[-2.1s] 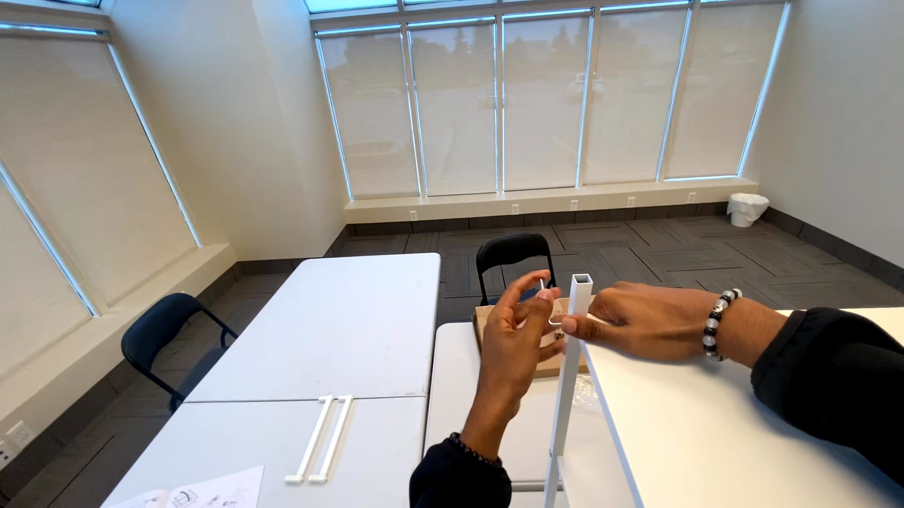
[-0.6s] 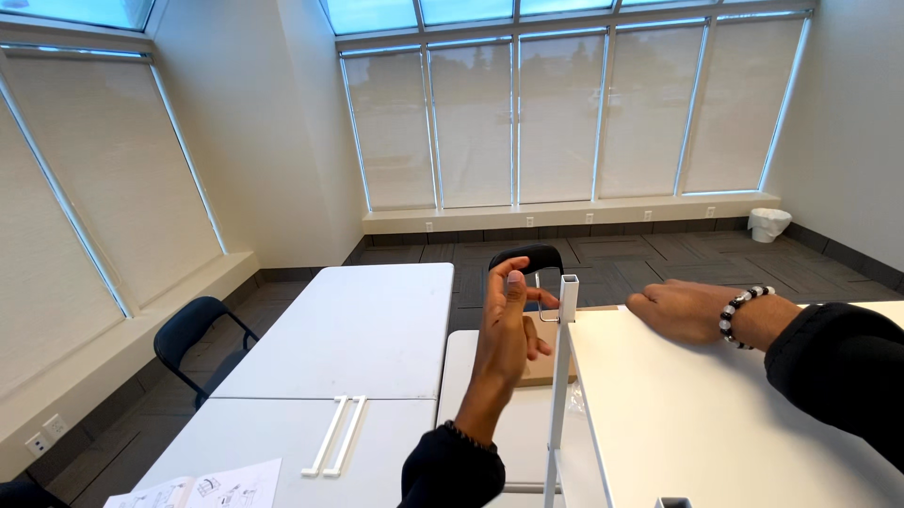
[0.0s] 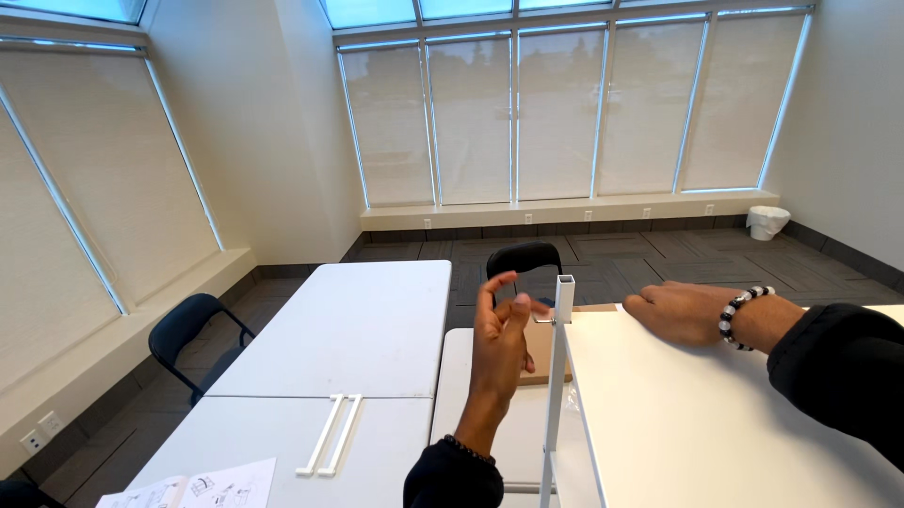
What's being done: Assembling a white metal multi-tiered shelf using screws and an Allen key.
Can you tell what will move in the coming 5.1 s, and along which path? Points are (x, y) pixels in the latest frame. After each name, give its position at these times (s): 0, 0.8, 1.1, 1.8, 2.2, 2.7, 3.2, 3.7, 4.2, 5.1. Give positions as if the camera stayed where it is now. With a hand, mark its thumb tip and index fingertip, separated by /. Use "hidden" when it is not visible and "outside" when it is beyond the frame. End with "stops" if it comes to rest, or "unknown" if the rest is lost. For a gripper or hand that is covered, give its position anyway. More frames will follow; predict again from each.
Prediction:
white shelf panel: (727, 416) (723, 408) (719, 404) (717, 402) (720, 400) (721, 398) (721, 401) (718, 397) stops
left hand: (523, 296)/(514, 278) (534, 314)/(540, 306) (534, 318)/(529, 300) (518, 306)/(523, 288) (546, 328)/(543, 317) (538, 324)/(547, 312) (528, 326)/(542, 298) (550, 323)/(538, 287) (538, 344)/(542, 322) (539, 322)/(543, 325)

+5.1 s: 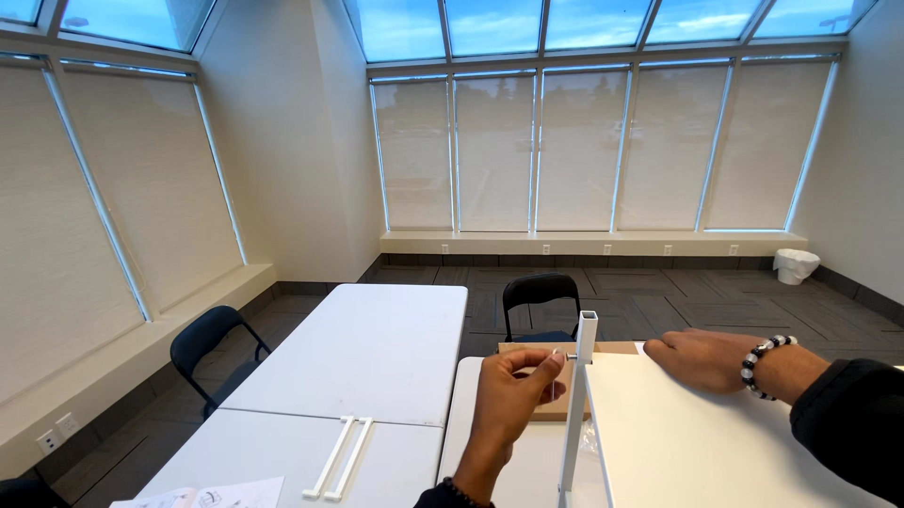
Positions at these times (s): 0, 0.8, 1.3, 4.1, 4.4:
silver Allen key: (555, 356) (558, 411) (531, 406) hidden outside
white shelf panel: (742, 443) (764, 453) (744, 453) outside outside
left hand: (561, 356)/(565, 359) (578, 421)/(571, 432) (544, 415)/(541, 431) outside outside
right hand: (648, 341)/(685, 368) (668, 321)/(697, 358) (706, 255)/(738, 315) outside unknown

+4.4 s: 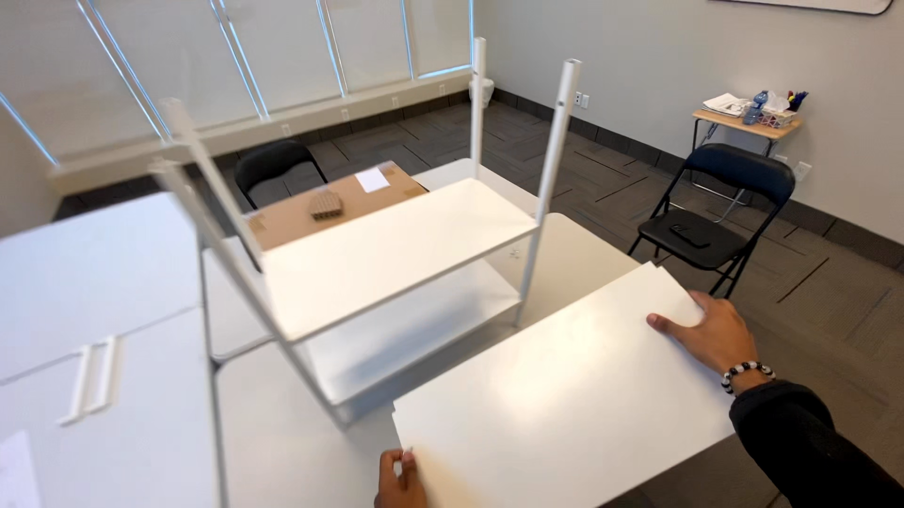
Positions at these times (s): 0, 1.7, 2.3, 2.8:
silver Allen key: (407, 454) (622, 357) (630, 319) (629, 309)
white shelf panel: (565, 402) (582, 284) (592, 281) (583, 287)
left hand: (407, 451)/(411, 466) (626, 357)/(628, 358) (634, 321)/(639, 317) (631, 311)/(635, 311)
right hand: (650, 320)/(687, 296) (547, 235)/(529, 223) (544, 249)/(519, 241) (533, 256)/(512, 248)

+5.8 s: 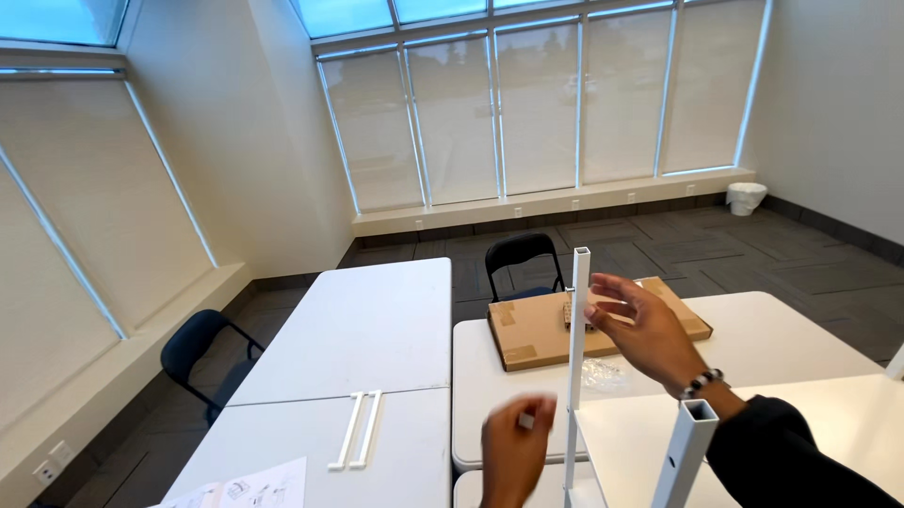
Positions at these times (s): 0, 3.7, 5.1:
silver Allen key: hidden (692, 434) (738, 470)
left hand: (550, 404)/(555, 407) outside (727, 472)/(707, 443)
right hand: (587, 313)/(593, 282) outside (750, 490)/(730, 492)

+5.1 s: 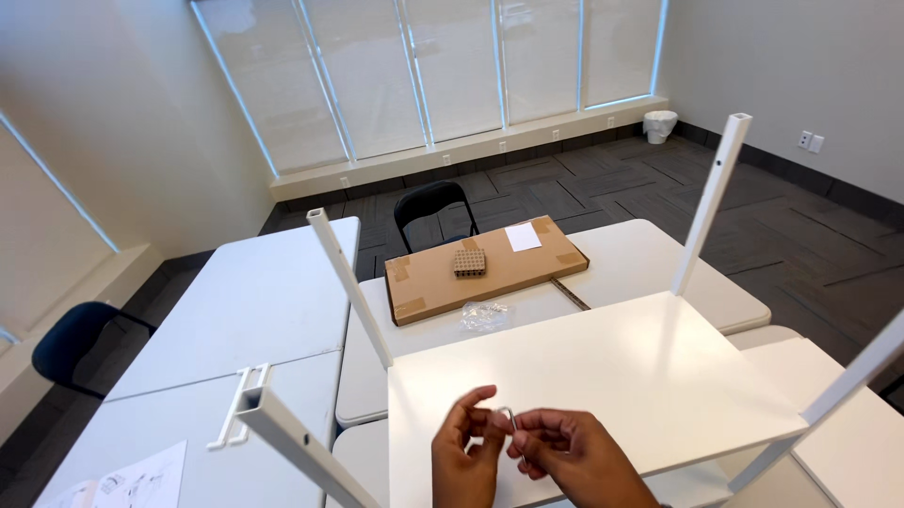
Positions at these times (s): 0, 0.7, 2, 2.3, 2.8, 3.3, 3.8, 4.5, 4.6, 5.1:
silver Allen key: (508, 416) outside outside outside outside outside outside outside outside outside
left hand: (505, 418)/(495, 392) outside outside outside outside outside outside outside outside outside/(380, 502)
right hand: (511, 435)/(502, 437) outside/(375, 490) outside/(407, 506) outside outside outside outside outside stops

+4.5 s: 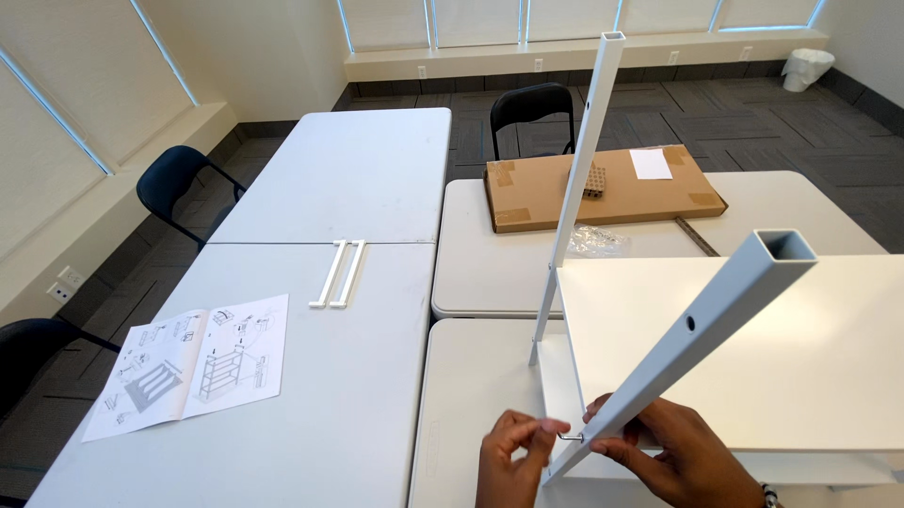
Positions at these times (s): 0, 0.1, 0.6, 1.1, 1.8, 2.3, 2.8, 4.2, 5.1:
silver Allen key: (564, 436) (564, 439) (560, 416) (565, 439) (561, 410) (563, 443) (567, 412) (555, 423) (561, 400)
silver screw: (581, 437) (579, 438) (580, 438) (580, 439) (579, 431) (581, 422) (579, 415) (577, 411) (579, 407)
left hand: (556, 419)/(567, 422) (559, 432)/(567, 430) (550, 412)/(573, 403) (549, 443)/(580, 452) (552, 410)/(575, 400) (562, 416)/(582, 445) (557, 403)/(581, 415) (545, 399)/(572, 428) (561, 400)/(572, 405)
right hand: (595, 448)/(589, 420) (597, 449)/(590, 421) (599, 448)/(589, 422) (601, 450)/(591, 418) (604, 441)/(595, 410) (602, 428)/(594, 397) (601, 414)/(592, 380) stops

